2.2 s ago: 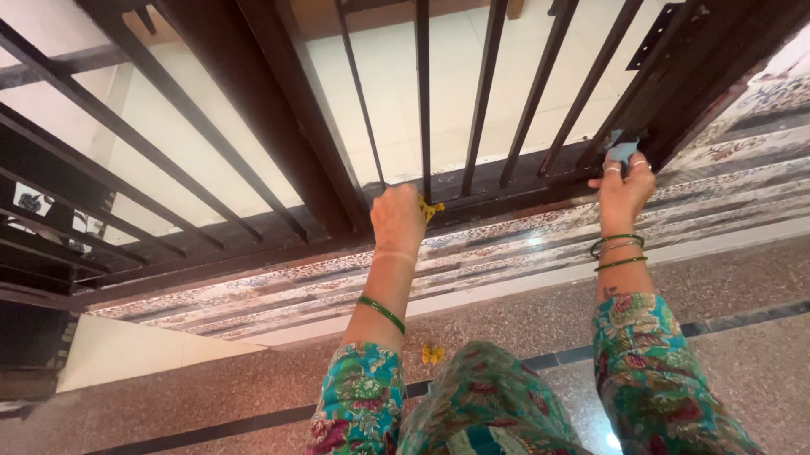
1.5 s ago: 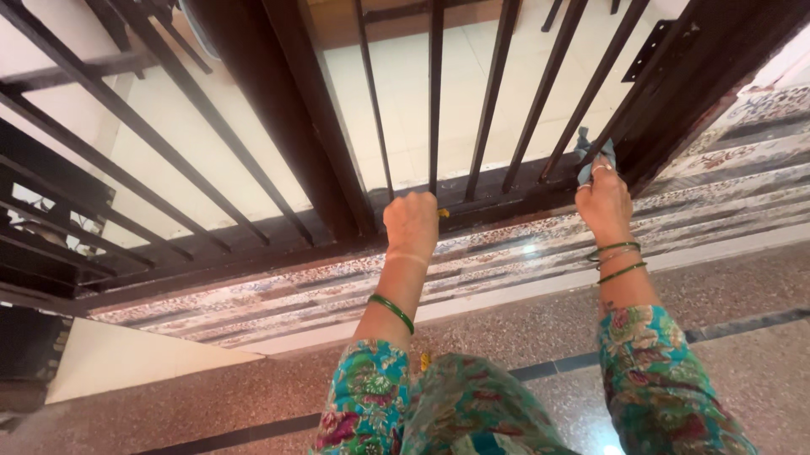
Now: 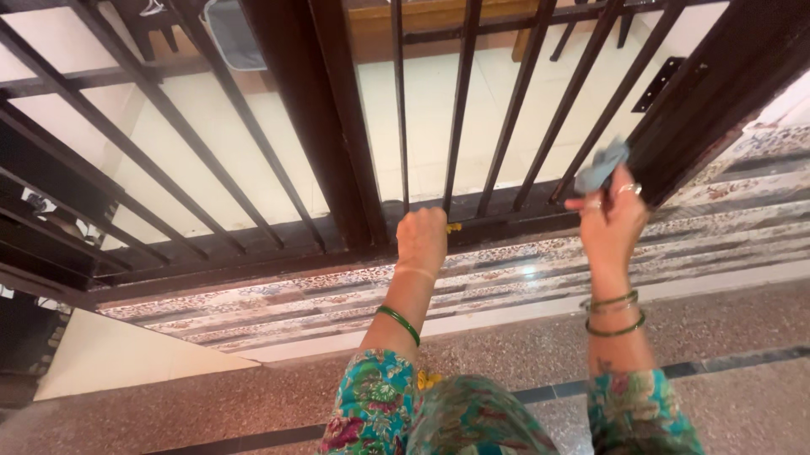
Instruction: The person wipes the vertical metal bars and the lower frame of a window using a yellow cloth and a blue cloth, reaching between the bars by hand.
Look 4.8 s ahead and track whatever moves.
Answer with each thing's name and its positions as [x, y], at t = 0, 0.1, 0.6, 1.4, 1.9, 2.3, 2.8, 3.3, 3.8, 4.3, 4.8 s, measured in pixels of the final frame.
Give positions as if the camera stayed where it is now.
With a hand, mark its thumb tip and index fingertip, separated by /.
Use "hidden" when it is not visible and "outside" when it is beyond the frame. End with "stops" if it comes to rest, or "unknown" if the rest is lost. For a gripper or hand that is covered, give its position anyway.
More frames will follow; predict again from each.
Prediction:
yellow cloth: [453, 227] [453, 228] [454, 230] [458, 231] [459, 228] [459, 230] [460, 229] [442, 217] [446, 187] [455, 215] [466, 227]
blue cloth: [602, 166] [608, 143] [561, 191] [542, 165] [531, 209] [502, 152] [488, 207] [476, 208] [465, 197] [490, 223] [483, 232]
left hand: [434, 224]/[436, 225] [434, 225]/[436, 227] [437, 228]/[437, 225] [441, 228]/[440, 226] [440, 228]/[442, 230] [439, 225]/[440, 227] [439, 227]/[440, 228] [423, 222]/[427, 202] [432, 196]/[429, 184] [438, 224]/[439, 208] [442, 228]/[442, 225]
right hand: [592, 193]/[599, 157] [594, 164]/[602, 133] [556, 201]/[559, 186] [534, 178]/[538, 160] [524, 225]/[534, 210] [497, 169]/[503, 147] [484, 218]/[485, 204] [470, 224]/[480, 204] [462, 210]/[466, 193] [503, 246]/[489, 229] [479, 245]/[473, 240]

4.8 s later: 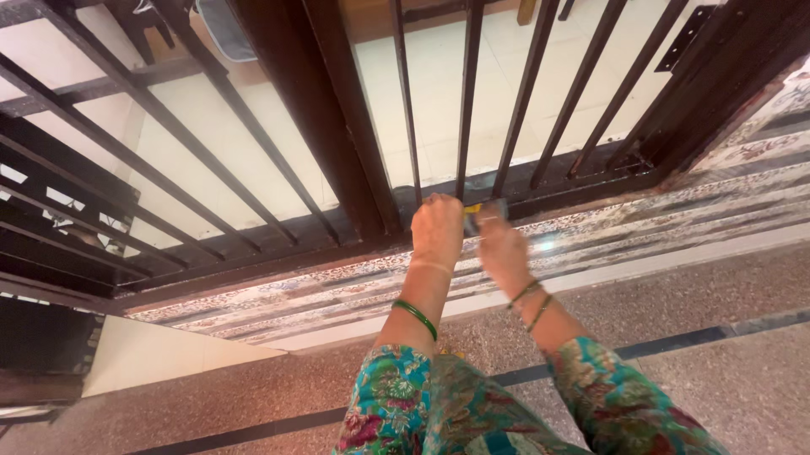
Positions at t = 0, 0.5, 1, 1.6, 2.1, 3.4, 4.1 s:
yellow cloth: [471, 210] [456, 212] [452, 213] [444, 217] [451, 214] [461, 215] [463, 215]
blue cloth: [489, 214] [503, 195] [594, 185] [610, 146] [587, 167] [547, 138] [526, 195]
left hand: [446, 213]/[446, 210] [435, 212]/[437, 211] [431, 213]/[434, 212] [428, 218]/[431, 213] [430, 215]/[432, 211] [438, 218]/[439, 213] [441, 218]/[439, 212]
right hand: [486, 228]/[479, 223] [517, 223]/[501, 198] [591, 206]/[591, 189] [600, 160]/[607, 142] [579, 183]/[590, 167] [538, 153]/[537, 140] [518, 212]/[530, 193]

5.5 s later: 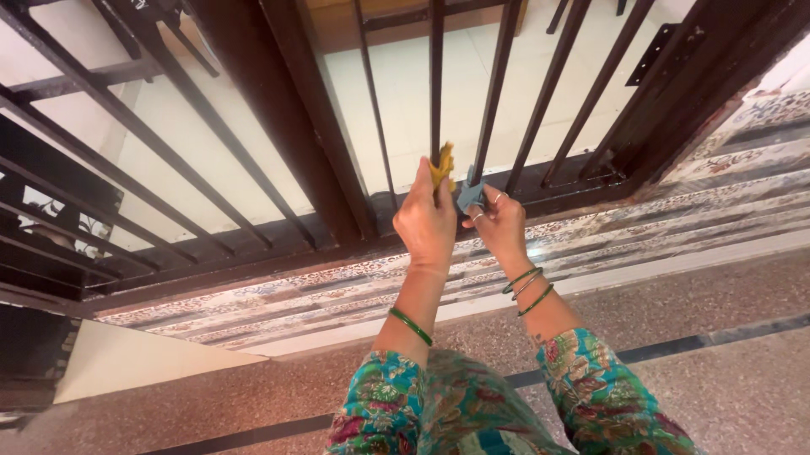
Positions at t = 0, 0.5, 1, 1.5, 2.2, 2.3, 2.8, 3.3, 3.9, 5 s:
yellow cloth: [442, 167] [435, 203] [417, 180] [438, 203] [454, 208] [455, 204] [451, 210] [441, 211] [440, 215] [433, 215]
blue cloth: [471, 193] [476, 190] [467, 164] [456, 177] [491, 174] [490, 172] [533, 182] [521, 170] [554, 165] [590, 155]
left hand: [446, 178]/[424, 157] [431, 215]/[419, 192] [412, 187]/[392, 164] [420, 210]/[418, 187] [437, 208]/[433, 203] [435, 208]/[433, 203] [433, 214]/[432, 212] [425, 211]/[425, 210] [422, 215]/[422, 212] [421, 217]/[419, 211]
right hand: [471, 206]/[468, 193] [471, 206]/[473, 191] [458, 187]/[465, 163] [463, 217]/[459, 203] [497, 205]/[490, 184] [496, 205]/[488, 184] [531, 203]/[530, 185] [519, 205]/[516, 179] [553, 194]/[551, 170] [586, 190]/[585, 169]

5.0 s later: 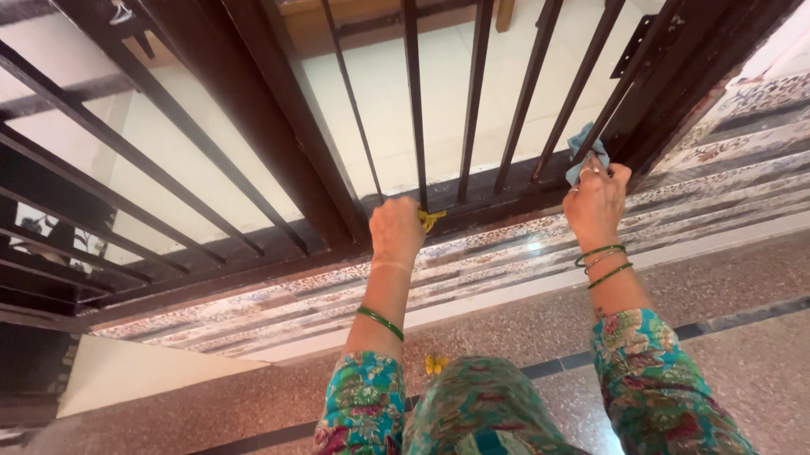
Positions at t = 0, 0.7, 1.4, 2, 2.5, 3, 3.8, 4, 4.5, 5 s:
yellow cloth: [429, 219] [425, 225] [424, 225] [431, 224] [440, 221] [451, 211] [443, 218] [440, 214] [449, 209] [447, 217]
blue cloth: [586, 152] [675, 89] [603, 177] [587, 151] [579, 178] [554, 177] [524, 188] [518, 187] [494, 194] [486, 198]
left hand: [417, 222]/[415, 216] [413, 227]/[412, 220] [411, 222]/[411, 216] [413, 226]/[416, 220] [421, 224]/[423, 220] [428, 214]/[424, 207] [467, 221]/[460, 198] [474, 216]/[459, 196] [430, 225]/[429, 199] [429, 220]/[424, 203]
right hand: [583, 187]/[582, 166] [646, 112]/[659, 90] [597, 194]/[606, 180] [584, 167]/[583, 155] [569, 200]/[576, 191] [562, 190]/[555, 177] [531, 200]/[523, 188] [530, 198]/[520, 187] [502, 216]/[492, 197] [496, 217]/[486, 202]

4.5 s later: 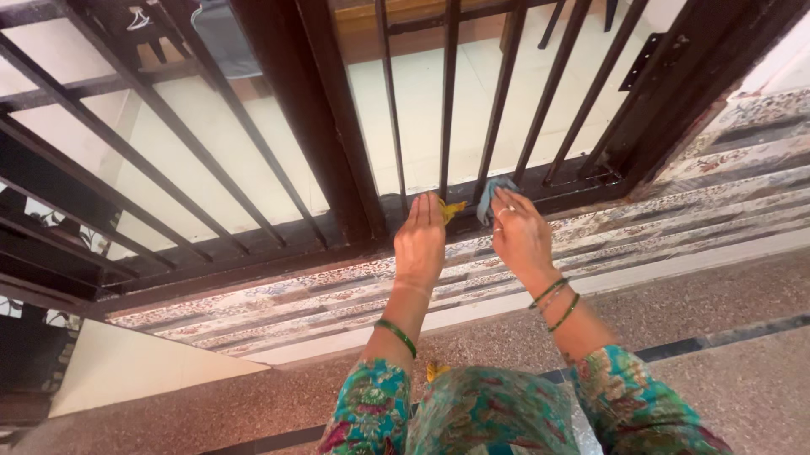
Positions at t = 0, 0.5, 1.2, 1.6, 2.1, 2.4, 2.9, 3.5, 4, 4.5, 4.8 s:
yellow cloth: [449, 210] [447, 217] [413, 183] [415, 214] [451, 169] [445, 195] [451, 218] [469, 196] [463, 200] [459, 183] [453, 202]
blue cloth: [494, 196] [485, 200] [482, 163] [476, 197] [532, 138] [508, 178] [553, 202] [544, 179] [589, 194] [578, 166] [564, 181]
left hand: [430, 224]/[430, 199] [430, 220]/[425, 203] [405, 194]/[384, 172] [410, 222]/[396, 204] [448, 182]/[427, 158] [441, 207]/[422, 185] [444, 221]/[431, 206] [457, 209]/[446, 186] [451, 211]/[438, 184] [454, 193]/[436, 170] [448, 209]/[436, 188]
right hand: [501, 218]/[492, 199] [495, 218]/[486, 204] [484, 178]/[491, 159] [476, 207]/[476, 193] [527, 157]/[530, 141] [507, 197]/[514, 178] [532, 213]/[537, 202] [528, 193]/[530, 185] [565, 193]/[574, 184] [558, 173]/[560, 167] [548, 193]/[548, 185]

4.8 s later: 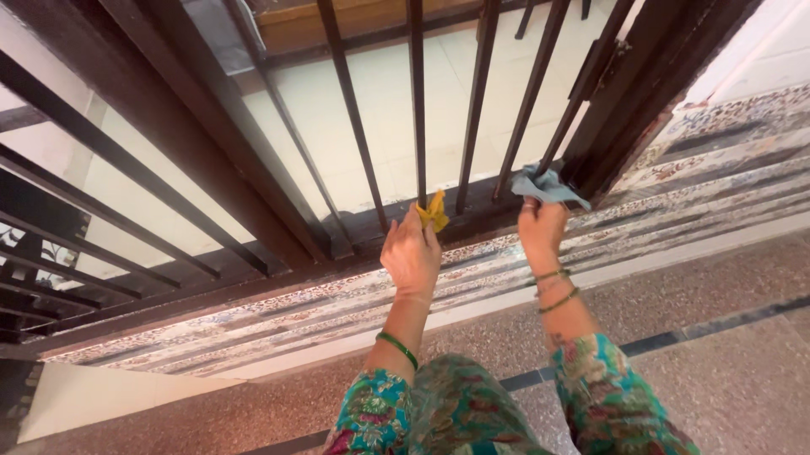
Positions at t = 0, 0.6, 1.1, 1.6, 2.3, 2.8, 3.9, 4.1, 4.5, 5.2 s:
yellow cloth: [433, 212] [436, 188] [457, 220] [335, 234] [260, 228] [283, 252] [254, 250] [258, 260] [195, 271] [204, 266]
blue cloth: [545, 186] [586, 169] [582, 194] [449, 226] [318, 224] [334, 234] [328, 256] [297, 229] [293, 231] [282, 253]
left hand: [428, 220]/[415, 199] [432, 197]/[413, 174] [442, 226]/[437, 202] [330, 238]/[305, 222] [264, 237]/[235, 221] [273, 259]/[257, 240] [251, 258]/[233, 244] [252, 268]/[237, 252] [195, 278]/[164, 267] [204, 270]/[182, 255]
right hand: [529, 198]/[529, 190] [567, 176]/[570, 167] [558, 198]/[558, 190] [439, 244]/[434, 231] [317, 242]/[316, 226] [328, 251]/[330, 244] [318, 273]/[317, 260] [286, 251]/[283, 243] [292, 250]/[289, 237] [265, 254]/[271, 236]

